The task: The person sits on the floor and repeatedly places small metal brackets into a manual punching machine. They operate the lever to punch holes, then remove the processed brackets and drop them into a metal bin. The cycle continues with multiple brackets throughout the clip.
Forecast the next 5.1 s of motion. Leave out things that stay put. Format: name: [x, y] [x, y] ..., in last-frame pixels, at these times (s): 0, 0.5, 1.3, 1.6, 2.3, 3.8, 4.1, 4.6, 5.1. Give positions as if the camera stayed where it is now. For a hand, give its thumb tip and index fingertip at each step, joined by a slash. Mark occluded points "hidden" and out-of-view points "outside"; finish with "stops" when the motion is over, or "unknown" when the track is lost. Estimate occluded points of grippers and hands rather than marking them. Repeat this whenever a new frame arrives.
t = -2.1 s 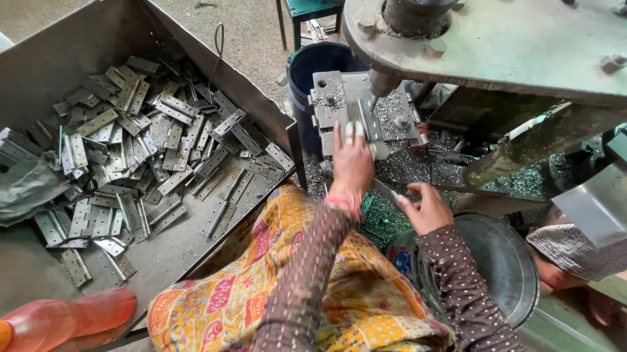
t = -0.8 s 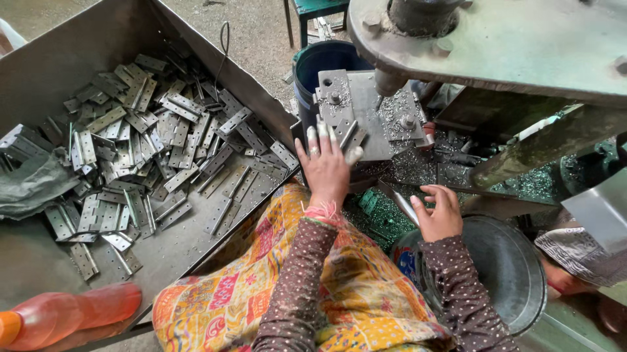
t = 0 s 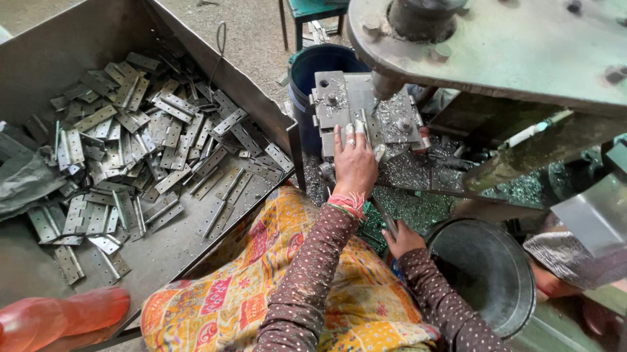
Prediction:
metal machine lever: [380, 208] [384, 208] [386, 201] [387, 203] [378, 184] [382, 185] [380, 184] [380, 189] [386, 195]
steel hinge bracket: [365, 129] [366, 120] [364, 106] [364, 94] [358, 92] stops
steel hinge bracket: [215, 220] [215, 220] [215, 220] [215, 220] [215, 220] [215, 220] [176, 203] [201, 192] [362, 137]
left hand: [374, 147]/[361, 132] [375, 141]/[363, 122] [372, 138]/[363, 135] [374, 125]/[365, 127] [212, 212]/[201, 207] [206, 193]/[201, 187] [206, 203]/[209, 194] [215, 187]/[204, 185] [345, 167]/[339, 148]
right hand: [383, 229]/[399, 225] [388, 234]/[402, 231] [390, 229]/[406, 225] [394, 226]/[409, 225] [393, 208]/[407, 196] [395, 209]/[408, 197] [393, 208]/[406, 196] [388, 211]/[400, 199] [389, 213]/[401, 202]

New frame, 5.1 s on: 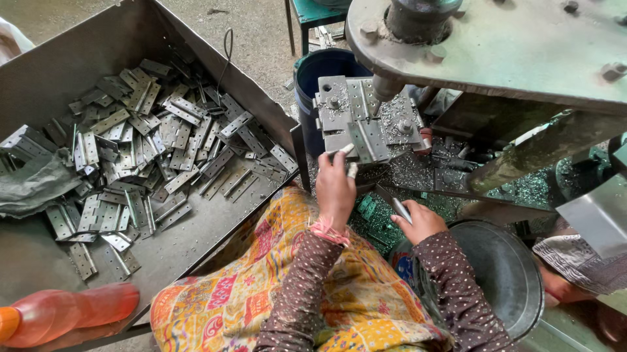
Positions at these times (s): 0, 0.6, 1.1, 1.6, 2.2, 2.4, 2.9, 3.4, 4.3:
metal machine lever: [390, 198] [392, 199] [390, 209] [386, 214] [389, 209] [392, 197] [392, 203] [390, 207] [387, 196]
steel hinge bracket: [363, 100] [363, 100] [364, 95] [362, 95] [362, 81] [364, 77] hidden hidden hidden
steel hinge bracket: [365, 141] [370, 139] [368, 131] [366, 131] [368, 116] [367, 111] [366, 106] [363, 105] [360, 133]
left hand: [349, 170]/[343, 151] [377, 155]/[364, 141] [371, 149]/[363, 135] [371, 153]/[360, 138] [370, 147]/[363, 137] [369, 134]/[362, 124] [371, 135]/[364, 132] [369, 132]/[360, 126] [359, 147]/[352, 133]
right hand: [392, 216]/[405, 206] [394, 220]/[406, 206] [392, 233]/[404, 229] [387, 237]/[400, 234] [390, 234]/[405, 230] [398, 225]/[417, 220] [398, 229]/[415, 221] [396, 229]/[410, 224] [415, 197]/[428, 186]

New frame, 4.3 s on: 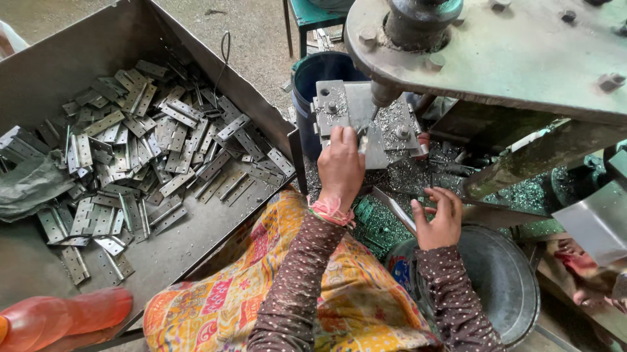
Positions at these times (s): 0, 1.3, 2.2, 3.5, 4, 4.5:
metal machine lever: [386, 199] [385, 212] [390, 205] [383, 191] [378, 192] [384, 197]
steel hinge bracket: [359, 135] [370, 129] [367, 111] [365, 100] stops
steel hinge bracket: [167, 214] [167, 214] [167, 214] [167, 214] [171, 220] [232, 175]
left hand: [358, 150]/[350, 136] [368, 155]/[362, 138] [368, 143]/[363, 134] [208, 194]/[184, 183] [181, 211]/[168, 211] [237, 178]/[241, 166]
right hand: [414, 201]/[427, 190] [385, 239]/[399, 226] [395, 230]/[411, 228] [396, 214]/[408, 200] [390, 216]/[403, 205] [392, 221]/[404, 207]

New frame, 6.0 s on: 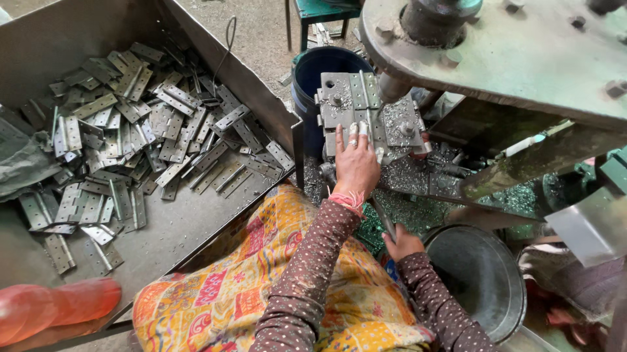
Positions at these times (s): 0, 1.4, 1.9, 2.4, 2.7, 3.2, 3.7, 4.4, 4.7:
metal machine lever: [381, 212] [384, 198] [383, 198] [388, 201] [383, 201] [387, 197] [385, 204] [382, 209] [380, 212]
steel hinge bracket: [369, 129] [366, 100] [364, 106] [392, 172] [366, 146] [361, 133] [365, 131] stops
left hand: [373, 152]/[364, 135] [364, 134]/[360, 134] [370, 132]/[360, 136] [375, 179]/[376, 168] [359, 147]/[356, 138] [359, 149]/[343, 132] [368, 158]/[362, 142] stops
right hand: [383, 233]/[396, 229] [389, 226]/[408, 220] [391, 218]/[403, 214] [413, 200]/[424, 190] [410, 203]/[422, 193] [410, 203]/[420, 194] [403, 208]/[412, 200] [384, 231]/[397, 231] [380, 235]/[393, 232]

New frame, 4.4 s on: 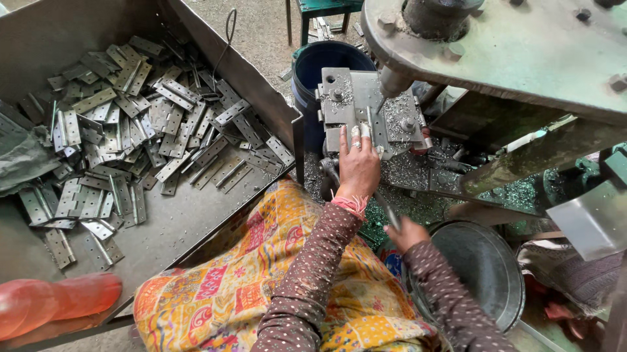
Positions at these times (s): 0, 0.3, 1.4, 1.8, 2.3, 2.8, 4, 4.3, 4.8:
metal machine lever: [384, 206] [382, 209] [384, 205] [383, 211] [386, 188] [391, 188] [386, 196] [387, 197] [385, 209]
steel hinge bracket: [369, 125] [370, 125] [370, 107] [368, 97] [367, 98] [367, 98] [367, 98] [366, 91] [367, 92]
steel hinge bracket: [118, 195] [118, 195] [118, 195] [118, 195] [118, 195] [126, 202] [369, 144] [371, 130] [371, 131]
left hand: [372, 152]/[366, 136] [373, 153]/[366, 137] [369, 138]/[364, 136] [375, 131]/[365, 131] [201, 181]/[175, 170] [123, 220]/[111, 213] [375, 175]/[368, 160] [371, 155]/[368, 142] [374, 154]/[371, 144]
right hand: [386, 227]/[400, 228] [383, 232]/[395, 229] [386, 231]/[398, 228] [386, 231]/[399, 226] [398, 213]/[412, 209] [394, 216]/[410, 207] [387, 223]/[409, 215] [389, 222]/[409, 217] [388, 233]/[405, 229]

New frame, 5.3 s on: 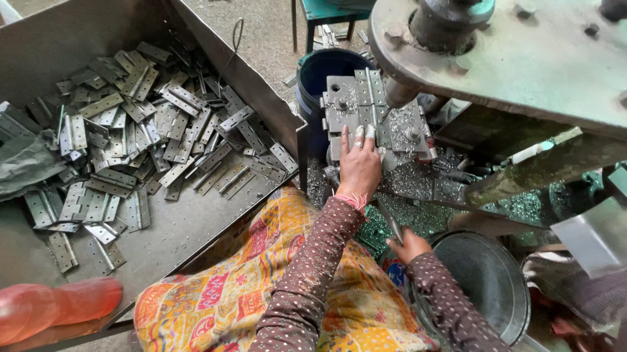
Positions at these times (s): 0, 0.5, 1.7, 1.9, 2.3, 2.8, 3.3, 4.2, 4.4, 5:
metal machine lever: [386, 214] [385, 214] [386, 208] [391, 201] [392, 205] [389, 202] [391, 205] [386, 212] stops
steel hinge bracket: [374, 125] [373, 111] [371, 103] [374, 139] [401, 167] [362, 126] [369, 148] [374, 125] [375, 123] [373, 110]
left hand: [375, 151]/[371, 143] [375, 145]/[369, 143] [378, 131]/[365, 139] [378, 177]/[373, 168] [382, 179]/[382, 172] [372, 144]/[370, 131] [381, 172]/[369, 155] [377, 146]/[369, 132] [373, 151]/[367, 140] [371, 144]/[366, 138]
right hand: [386, 240]/[401, 241] [385, 241]/[400, 235] [391, 234]/[404, 230] [402, 213]/[414, 200] [407, 209]/[419, 198] [407, 211]/[417, 201] [408, 211]/[417, 203] [390, 235]/[405, 229] [387, 240]/[401, 235] [388, 237]/[400, 238]

